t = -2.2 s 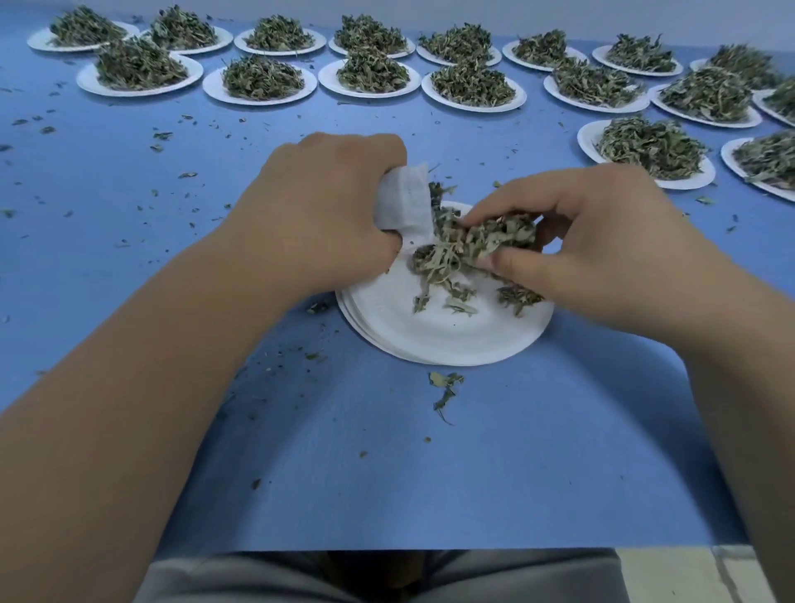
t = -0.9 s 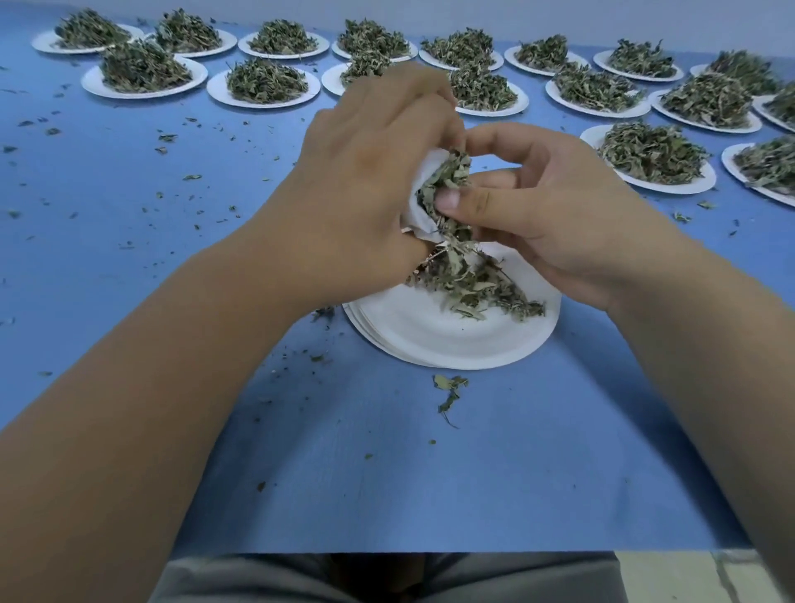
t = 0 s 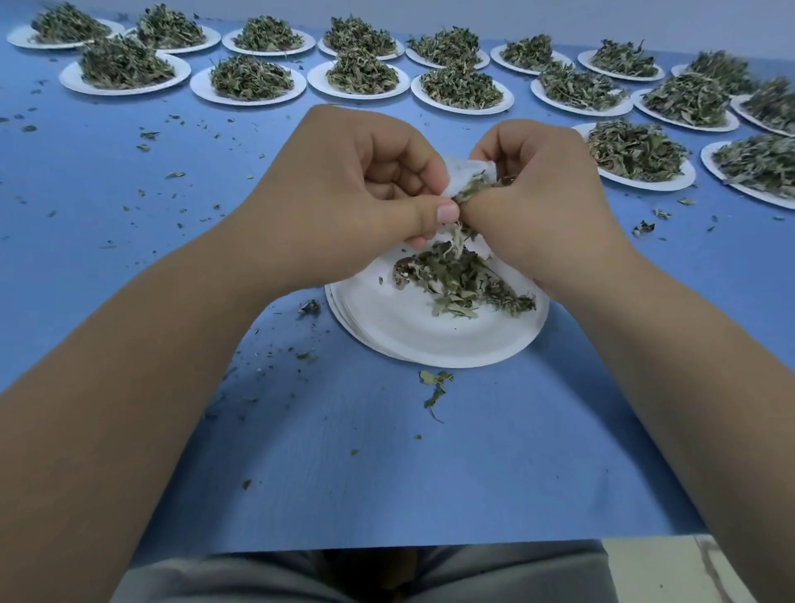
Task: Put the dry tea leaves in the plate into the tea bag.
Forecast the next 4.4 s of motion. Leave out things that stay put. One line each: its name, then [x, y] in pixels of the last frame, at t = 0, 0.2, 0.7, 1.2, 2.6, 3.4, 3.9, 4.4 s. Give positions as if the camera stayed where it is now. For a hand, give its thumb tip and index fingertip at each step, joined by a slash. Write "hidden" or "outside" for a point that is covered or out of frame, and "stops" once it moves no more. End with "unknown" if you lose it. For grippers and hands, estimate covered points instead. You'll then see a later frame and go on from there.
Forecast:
white tea bag: [463, 182] [447, 183] [412, 190] [437, 213] [399, 196] [390, 198] [386, 185] [363, 154]
clump of dry tea leaves: [470, 199] [454, 192] [429, 190] [438, 235] hidden hidden hidden hidden
left hand: [444, 214]/[434, 197] [425, 196]/[417, 184] [402, 173]/[399, 166] [436, 215]/[429, 202] [412, 154]/[403, 157] [375, 235]/[425, 176] [392, 225]/[408, 161] [388, 189]/[379, 157]
right hand: [457, 195]/[469, 190] [438, 188]/[462, 176] [459, 187]/[446, 176] [432, 197]/[453, 161] [431, 183]/[422, 192] [432, 184]/[435, 169] [418, 161]/[409, 160] [417, 144]/[390, 175]

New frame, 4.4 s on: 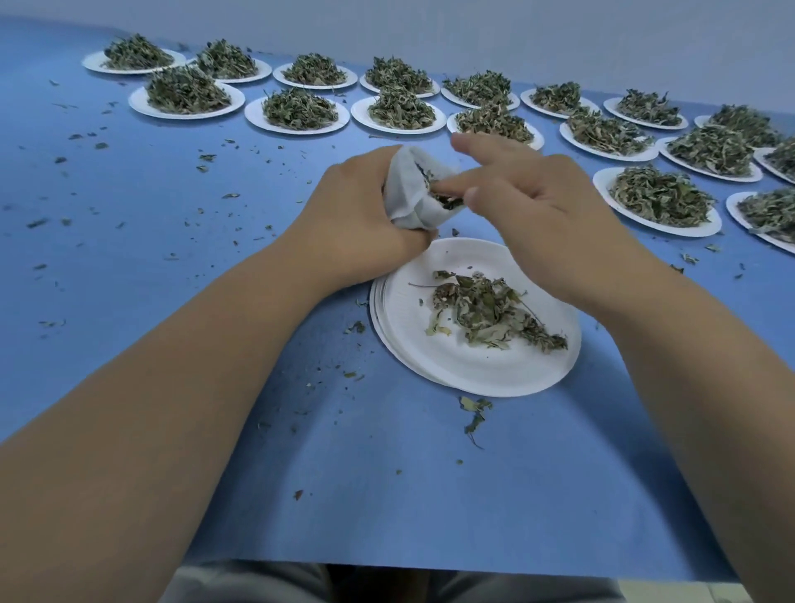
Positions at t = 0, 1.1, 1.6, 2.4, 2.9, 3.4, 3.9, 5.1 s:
white tea bag: [412, 189] [407, 178] [410, 190] [402, 182] [403, 175] [403, 175] [409, 176] [417, 214]
left hand: [433, 222]/[427, 192] [425, 198]/[424, 183] [420, 219]/[417, 175] [400, 209]/[391, 192] [397, 203]/[373, 193] [396, 198]/[375, 192] [404, 201]/[388, 187] [407, 237]/[400, 226]
right hand: [472, 187]/[440, 211] [447, 203]/[424, 187] [391, 224]/[389, 210] [396, 195]/[392, 206] [428, 176]/[436, 179] [445, 159]/[451, 158] [472, 148]/[462, 137] [433, 216]/[425, 181]

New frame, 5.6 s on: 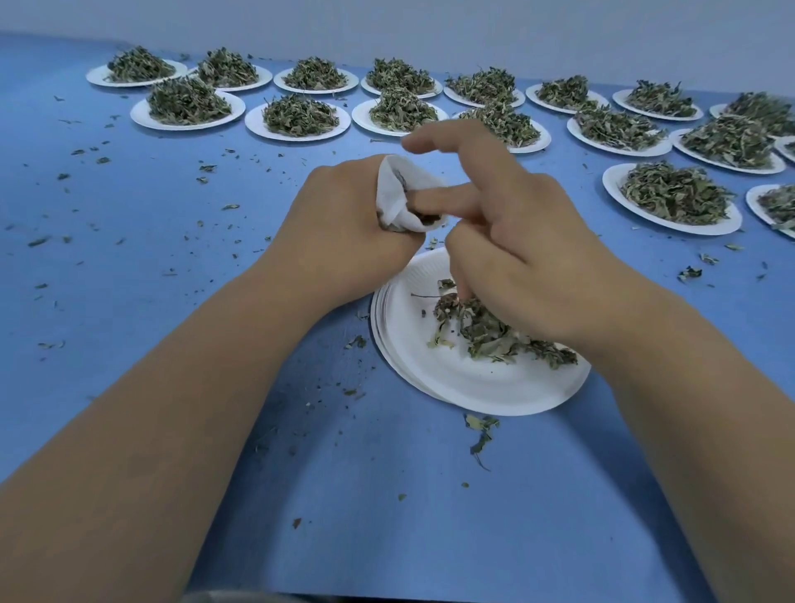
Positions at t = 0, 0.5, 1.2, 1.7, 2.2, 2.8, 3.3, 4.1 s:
left hand: [415, 218]/[422, 227] [415, 224]/[419, 215] [423, 229]/[435, 190] [425, 231]/[444, 172] [393, 193]/[407, 177] [410, 202]/[421, 175] [401, 205]/[419, 179] [412, 216]/[434, 181]
right hand: [472, 231]/[411, 149] [444, 189]/[454, 163] [466, 188]/[467, 172] [442, 200]/[435, 170] [469, 169]/[481, 151] [444, 207]/[433, 209] [450, 217]/[452, 219] [447, 227]/[447, 237]

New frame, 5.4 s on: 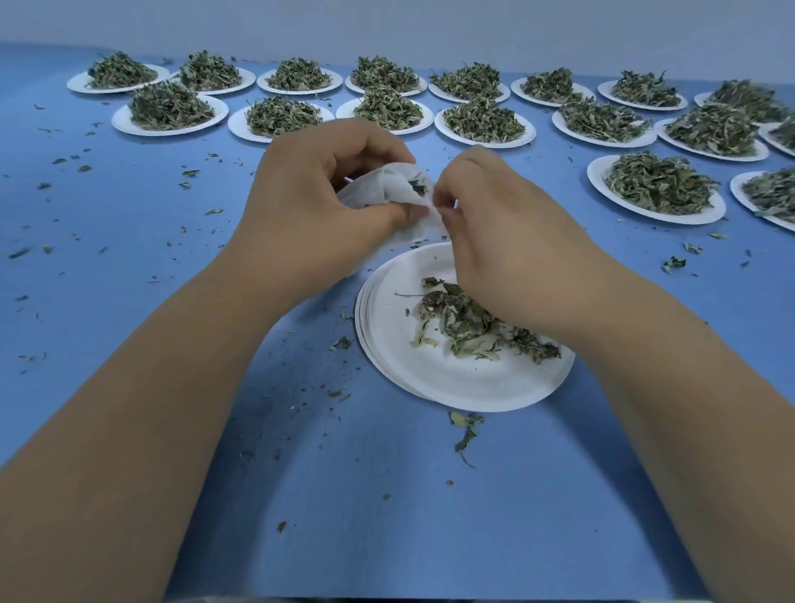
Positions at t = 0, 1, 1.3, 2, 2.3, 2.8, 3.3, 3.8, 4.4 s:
white tea bag: [389, 196] [402, 196] [403, 195] [404, 198] [398, 195] [422, 186] [407, 201] [410, 201] [416, 210]
left hand: [425, 215]/[413, 174] [417, 211]/[418, 157] [451, 213]/[436, 153] [419, 196]/[432, 189] [396, 188]/[424, 168] [409, 200]/[440, 144] [382, 214]/[406, 187] [386, 179]/[381, 168] [372, 207]/[416, 148]
right hand: [451, 212]/[443, 211] [449, 199]/[462, 190] [450, 181]/[477, 166] [447, 194]/[482, 170] [444, 178]/[463, 161] [442, 181]/[456, 176] [440, 207]/[444, 192] [440, 190]/[432, 179] [400, 211]/[395, 216]

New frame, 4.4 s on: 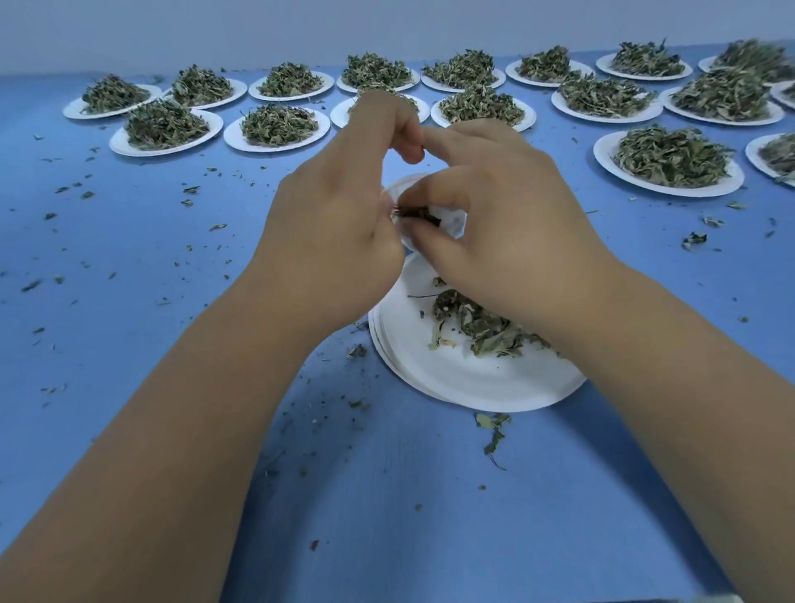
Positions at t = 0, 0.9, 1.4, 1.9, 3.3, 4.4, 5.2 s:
white tea bag: [422, 209] [424, 212] [437, 221] [412, 212] [411, 222] [380, 226] [442, 215]
small pile of dry tea leaves: [483, 326] [483, 326] [483, 326] [483, 326] [483, 326] [483, 326] [486, 309]
left hand: [377, 209]/[418, 146] [381, 193]/[413, 177] [407, 205]/[434, 192] [392, 189]/[396, 176] [366, 150]/[379, 145] [375, 252]/[396, 190] [424, 246]/[414, 221]
right hand: [406, 211]/[402, 216] [426, 197]/[435, 222] [440, 202]/[423, 206] [438, 194]/[436, 207] [441, 211]/[464, 249] [415, 215]/[400, 215] [470, 312]/[435, 302]

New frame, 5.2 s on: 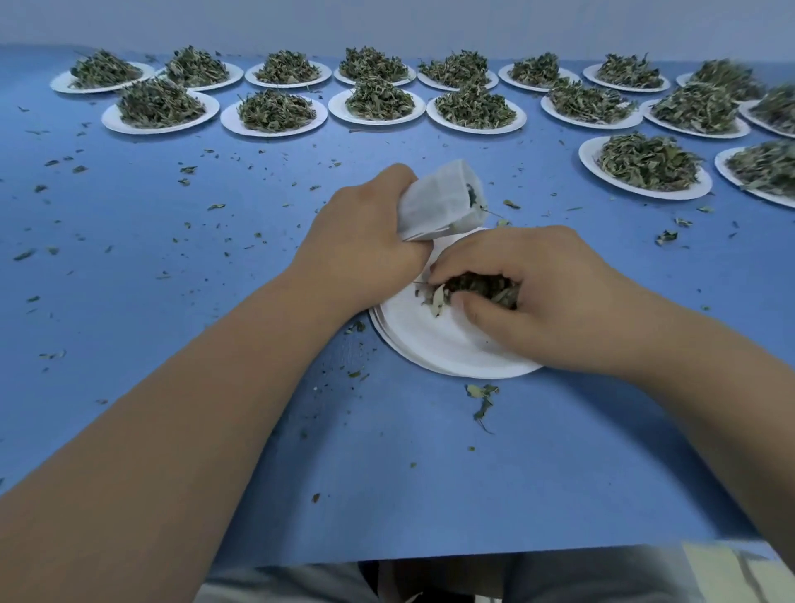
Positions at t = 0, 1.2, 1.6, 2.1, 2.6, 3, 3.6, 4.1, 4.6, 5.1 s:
white tea bag: [439, 203] [423, 186] [401, 168] [400, 163] [414, 173] [402, 164] [408, 179] [401, 154] [389, 154] [395, 156]
small pile of dry tea leaves: [478, 290] hidden [525, 99] [466, 96] [458, 136] [434, 125] [429, 128] [425, 130] [409, 135] [412, 140]
left hand: [421, 232]/[412, 208] [411, 214]/[394, 209] [385, 205]/[377, 183] [384, 197]/[379, 177] [401, 205]/[396, 197] [404, 200]/[389, 197] [410, 201]/[406, 191] [437, 177]/[409, 166] [429, 177]/[404, 155] [431, 175]/[400, 164]
right hand: [464, 293]/[431, 283] [502, 192]/[562, 254] [544, 12]/[527, 58] [443, 19]/[443, 70] [458, 12]/[450, 88] [453, 64]/[417, 49] [392, 51]/[354, 90] [449, 44]/[396, 38] [419, 131]/[394, 121] [438, 119]/[395, 125]

